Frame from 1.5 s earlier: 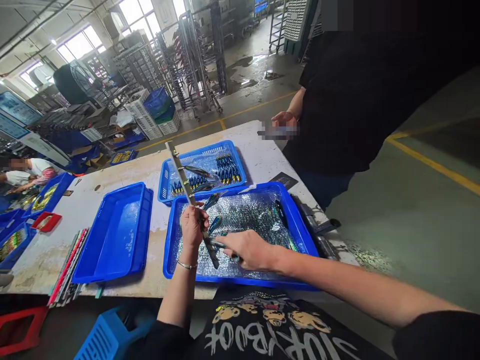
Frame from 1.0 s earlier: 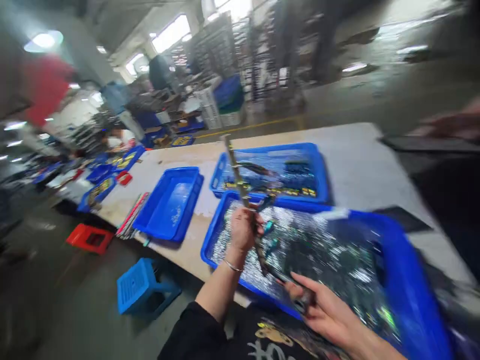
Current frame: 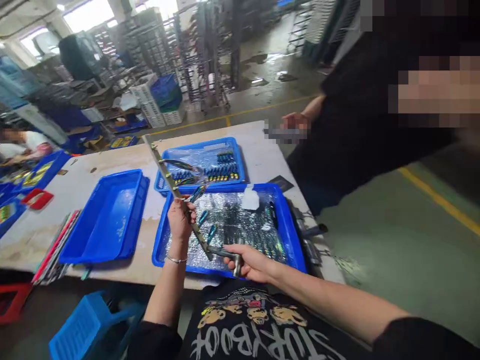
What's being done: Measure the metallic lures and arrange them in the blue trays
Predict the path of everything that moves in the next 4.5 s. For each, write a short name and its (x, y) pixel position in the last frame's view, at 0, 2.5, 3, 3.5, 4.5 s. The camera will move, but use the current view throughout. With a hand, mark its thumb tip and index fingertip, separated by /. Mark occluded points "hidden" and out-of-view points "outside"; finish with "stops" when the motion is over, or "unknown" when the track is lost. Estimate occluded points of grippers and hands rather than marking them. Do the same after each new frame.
long metal clamp strip: (178, 198) (228, 193) (246, 178) (236, 179) (215, 184)
metal socket wrench: (233, 260) (338, 285) (338, 285) (338, 285) hidden
bunch of blue and gold lures: (201, 208) (202, 225) (226, 232) (234, 235) (235, 242)
left hand: (178, 198)/(186, 198) (208, 213)/(201, 217) (222, 204)/(223, 208) (212, 204)/(215, 211) (215, 177)/(223, 187)

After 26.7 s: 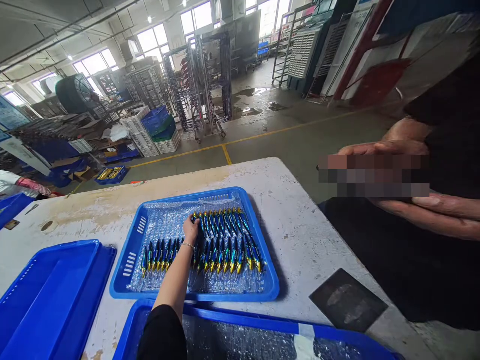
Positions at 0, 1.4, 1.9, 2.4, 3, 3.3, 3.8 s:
bunch of blue and gold lures: (201, 228) (193, 221) hidden hidden hidden hidden hidden
left hand: (198, 219)/(192, 215) (187, 216)/(177, 210) (249, 270)/(241, 257) outside (356, 358)/outside outside outside

